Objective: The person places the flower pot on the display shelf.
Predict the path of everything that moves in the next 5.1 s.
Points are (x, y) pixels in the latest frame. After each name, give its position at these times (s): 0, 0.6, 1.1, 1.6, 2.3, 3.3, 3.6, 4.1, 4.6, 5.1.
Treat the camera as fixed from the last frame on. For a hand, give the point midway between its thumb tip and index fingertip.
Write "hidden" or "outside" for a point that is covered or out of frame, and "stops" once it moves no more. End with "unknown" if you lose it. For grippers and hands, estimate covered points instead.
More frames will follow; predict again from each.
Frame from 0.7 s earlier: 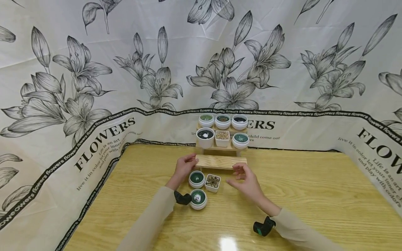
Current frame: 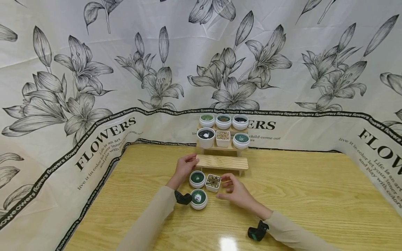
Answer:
square white pot with brown pebbles: (213, 183) (213, 182) (212, 183) (214, 185) (219, 183) (215, 162) (212, 160) (210, 158) (207, 157) (205, 157)
right hand: (224, 186) (222, 184) (221, 183) (222, 185) (227, 183) (223, 162) (221, 160) (219, 157) (217, 156) (215, 156)

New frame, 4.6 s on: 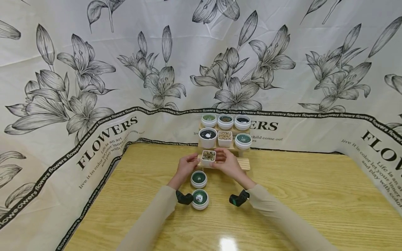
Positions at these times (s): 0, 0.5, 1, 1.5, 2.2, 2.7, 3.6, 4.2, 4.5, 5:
round white pot with large white cactus on green: (200, 199) (200, 199) (200, 199) (200, 199) (200, 199) (200, 199) (200, 199) (202, 199) (206, 196) (214, 193)
right hand: (218, 156) (217, 156) (217, 156) (220, 158) (218, 173) (215, 187) (205, 197) (206, 198) (212, 196) (219, 193)

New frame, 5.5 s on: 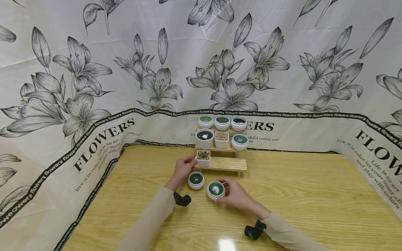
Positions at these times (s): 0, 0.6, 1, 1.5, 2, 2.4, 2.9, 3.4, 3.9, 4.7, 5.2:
round white pot with large white cactus on green: (216, 190) (222, 178) (223, 168) (222, 162) (221, 160) stops
right hand: (221, 190) (227, 178) (229, 169) (228, 163) (228, 160) (228, 159) (229, 158) (230, 161) (231, 168) (216, 182) (209, 183)

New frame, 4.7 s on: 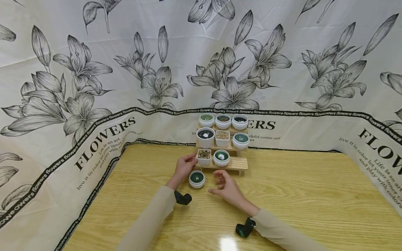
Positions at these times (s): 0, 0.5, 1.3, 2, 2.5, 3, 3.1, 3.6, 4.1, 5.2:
round white pot with tiny plant on dark green: (197, 179) (197, 179) (197, 178) (200, 182) (207, 186) (208, 187) (210, 187) (221, 184) (236, 179) (244, 165)
right hand: (217, 181) (210, 182) (203, 178) (206, 181) (213, 184) (213, 186) (215, 186) (226, 184) (241, 179) (249, 164)

